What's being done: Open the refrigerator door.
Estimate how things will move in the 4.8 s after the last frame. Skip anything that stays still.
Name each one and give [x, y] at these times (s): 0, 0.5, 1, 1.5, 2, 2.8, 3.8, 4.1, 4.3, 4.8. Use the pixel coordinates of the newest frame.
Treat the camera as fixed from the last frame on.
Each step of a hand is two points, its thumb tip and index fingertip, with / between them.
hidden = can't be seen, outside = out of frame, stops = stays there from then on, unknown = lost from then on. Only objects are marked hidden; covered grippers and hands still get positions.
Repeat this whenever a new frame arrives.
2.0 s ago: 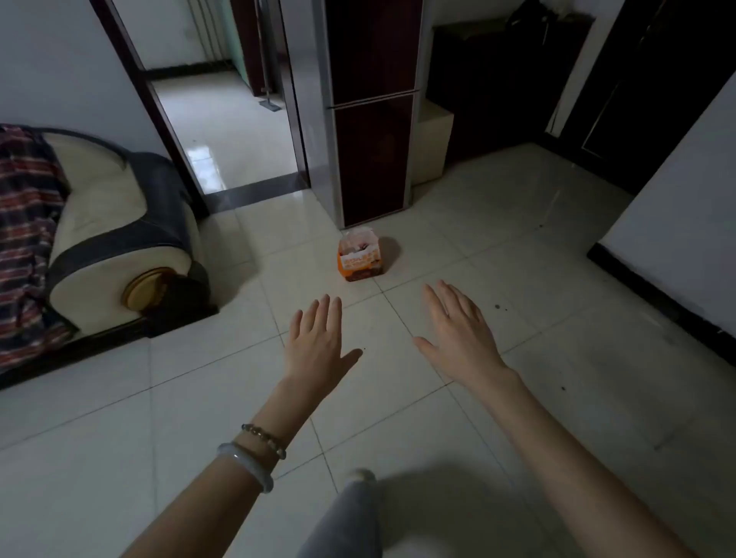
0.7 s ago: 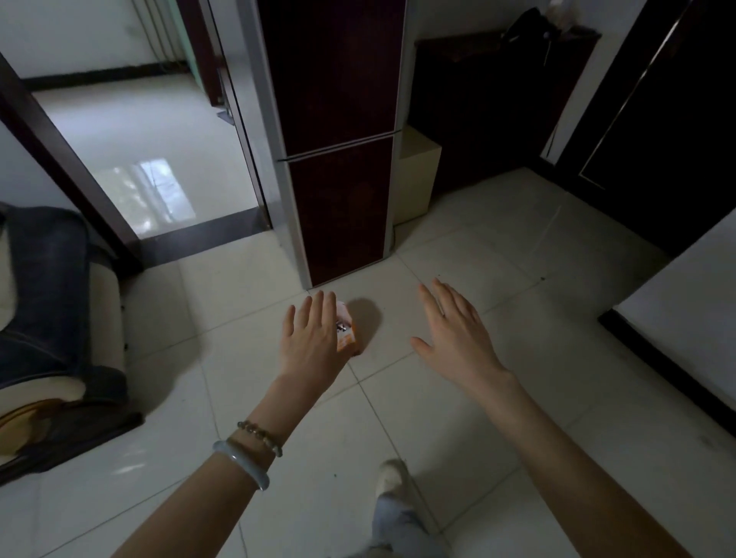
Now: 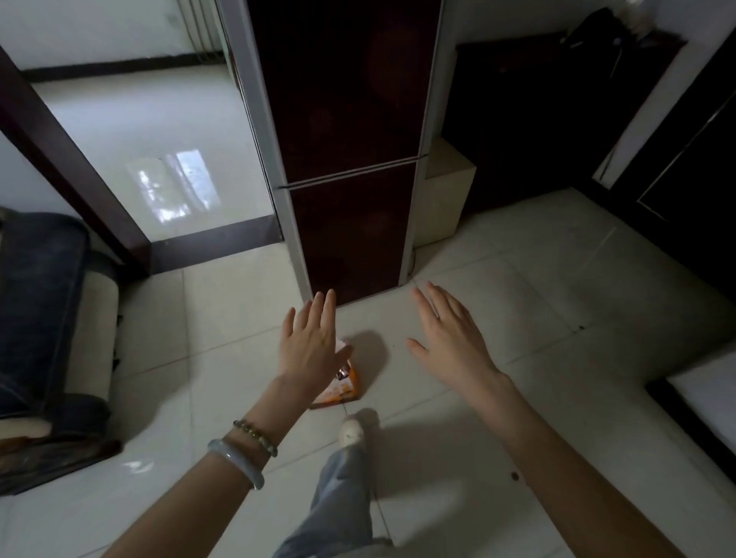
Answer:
dark red upper refrigerator door: [345, 86] [345, 86] [345, 86] [345, 86] [345, 86] [364, 20] [365, 2] outside outside [425, 28]
left hand: [356, 336]/[328, 284] [336, 231]/[311, 189] [319, 203]/[292, 167] [314, 152]/[283, 113] [279, 32]/outside outside outside [286, 50]/outside [312, 72]/outside [387, 93]/[402, 28]
right hand: [404, 335]/[416, 280] [366, 232]/[370, 192] [348, 206]/[348, 169] [330, 157]/[328, 116] [297, 28]/outside outside [296, 9]/outside [301, 59]/outside [323, 56]/[334, 5] [400, 72]/[438, 13]

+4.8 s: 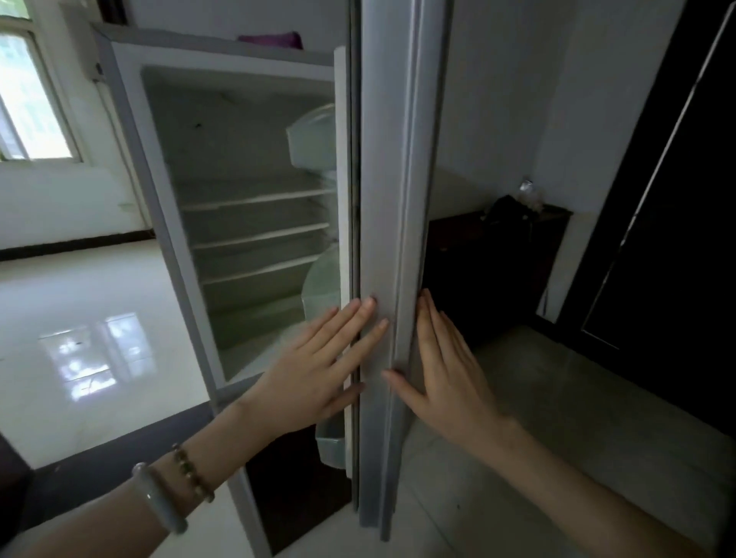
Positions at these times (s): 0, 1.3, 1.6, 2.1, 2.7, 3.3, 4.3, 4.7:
dark red upper refrigerator door: [385, 265] [504, 232] [516, 230] [525, 204] stops
left hand: [366, 381]/[378, 316] [513, 327]/[522, 281] [523, 317]/[527, 271] [545, 305]/[544, 260] [533, 285]/[537, 243] [536, 276]/[536, 235] [501, 334]/[493, 290] [407, 453]/[379, 403]
right hand: [383, 365]/[419, 296] [599, 305]/[629, 266] [555, 318]/[562, 276] [567, 303]/[575, 261] [577, 275]/[586, 238] [571, 266]/[581, 230] [531, 330]/[524, 293] [441, 427]/[419, 387]

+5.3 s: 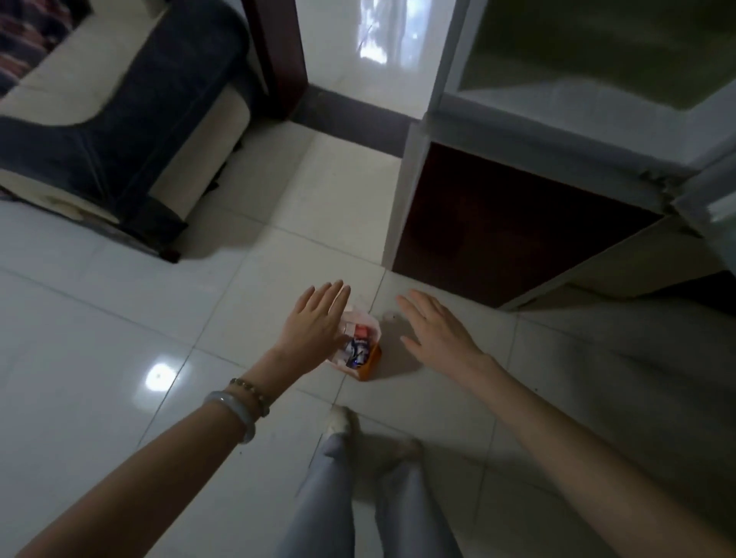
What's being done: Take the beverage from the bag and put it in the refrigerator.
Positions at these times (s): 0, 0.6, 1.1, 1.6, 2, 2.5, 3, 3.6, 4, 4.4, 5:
Pepsi can: [358, 350] [358, 350] [360, 352] [347, 338] [326, 343] [322, 342] [317, 327] [462, 248] outside outside outside
red-capped water bottle with blue and red label: [357, 331] [357, 331] [357, 331] [357, 331] [350, 333] [342, 335] [357, 326] [574, 285] outside outside outside
left hand: [353, 331]/[346, 279] [347, 344]/[342, 322] [371, 349]/[355, 344] [352, 350]/[340, 331] [333, 355]/[319, 334] [327, 354]/[313, 333] [328, 345]/[307, 315] [471, 293]/[457, 212] [715, 279]/[731, 175] outside outside
right hand: [401, 328]/[401, 285] [371, 337]/[365, 319] [372, 338]/[364, 322] [362, 335]/[353, 321] unknown

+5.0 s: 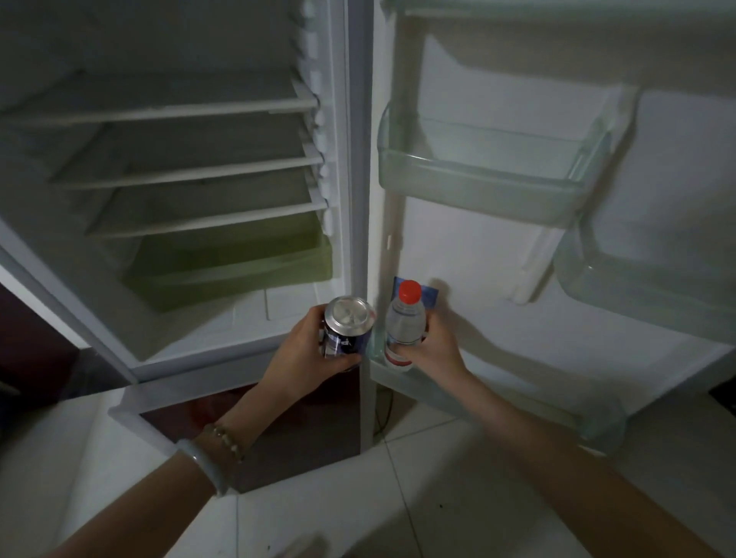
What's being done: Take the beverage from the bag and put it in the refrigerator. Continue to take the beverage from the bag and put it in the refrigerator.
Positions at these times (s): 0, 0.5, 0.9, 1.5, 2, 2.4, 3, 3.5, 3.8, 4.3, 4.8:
Pepsi can: [346, 327] [343, 326] [372, 316] [629, 259] outside [679, 218] [666, 225] [652, 228] stops
left hand: [358, 360]/[339, 312] [352, 358]/[338, 309] [379, 352]/[368, 296] [627, 317]/[627, 216] outside [693, 264]/[674, 163] [666, 260]/[671, 162] [598, 332]/[599, 240] [389, 398]/[385, 331] outside outside
right hand: [387, 347]/[406, 312] [383, 344]/[396, 319] [411, 336]/[431, 299] [584, 411]/[614, 353] [650, 479]/[691, 401] [644, 465]/[685, 388] [643, 445]/[669, 375] [573, 424]/[579, 358] [446, 438]/[434, 373] outside/[153, 534] outside

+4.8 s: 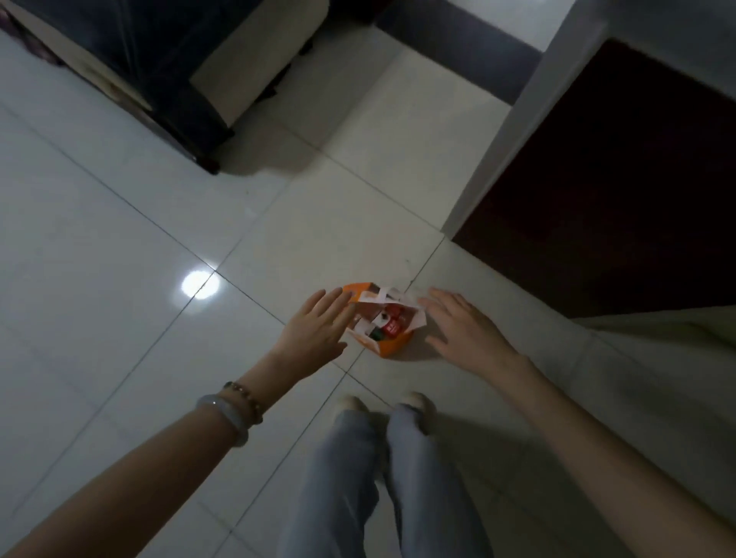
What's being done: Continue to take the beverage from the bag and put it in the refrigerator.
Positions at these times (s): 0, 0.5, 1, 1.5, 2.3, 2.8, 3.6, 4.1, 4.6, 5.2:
green-capped water bottle with green and white label: [366, 328] [366, 328] [366, 328] [360, 329] [350, 316] [353, 330] hidden hidden hidden outside
red-capped water bottle with red and white label: [388, 322] [388, 322] [388, 322] [381, 326] [379, 308] [436, 316] hidden hidden hidden outside
left hand: [337, 356]/[346, 305] [345, 332]/[354, 319] [357, 328]/[354, 334] [350, 328]/[360, 309] [338, 316]/[361, 302] [317, 321]/[382, 301] unknown
right hand: [427, 335]/[418, 290] [380, 328]/[370, 319] [378, 315]/[374, 310] [364, 317]/[366, 309] [368, 315]/[376, 290] [420, 343]/[443, 278] unknown

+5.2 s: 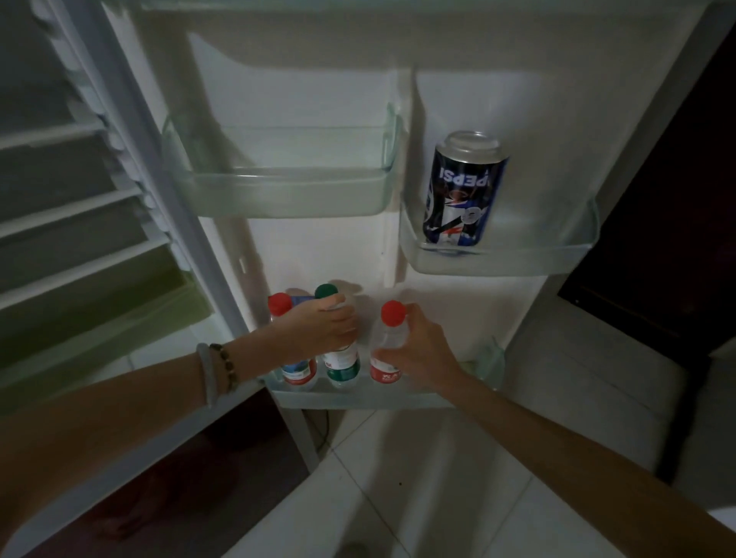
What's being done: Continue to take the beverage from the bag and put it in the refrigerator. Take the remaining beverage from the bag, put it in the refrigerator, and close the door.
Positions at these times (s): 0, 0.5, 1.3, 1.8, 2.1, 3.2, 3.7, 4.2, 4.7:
red-capped water bottle with red and white label: [389, 343] [386, 340] [379, 332] [379, 332] [379, 332] hidden hidden hidden hidden
left hand: [296, 331]/[328, 325] [303, 324]/[345, 322] [313, 442]/[328, 386] outside outside outside outside outside outside
right hand: [371, 351]/[391, 313] [365, 342]/[381, 307] [385, 447]/[382, 386] outside outside outside outside outside outside

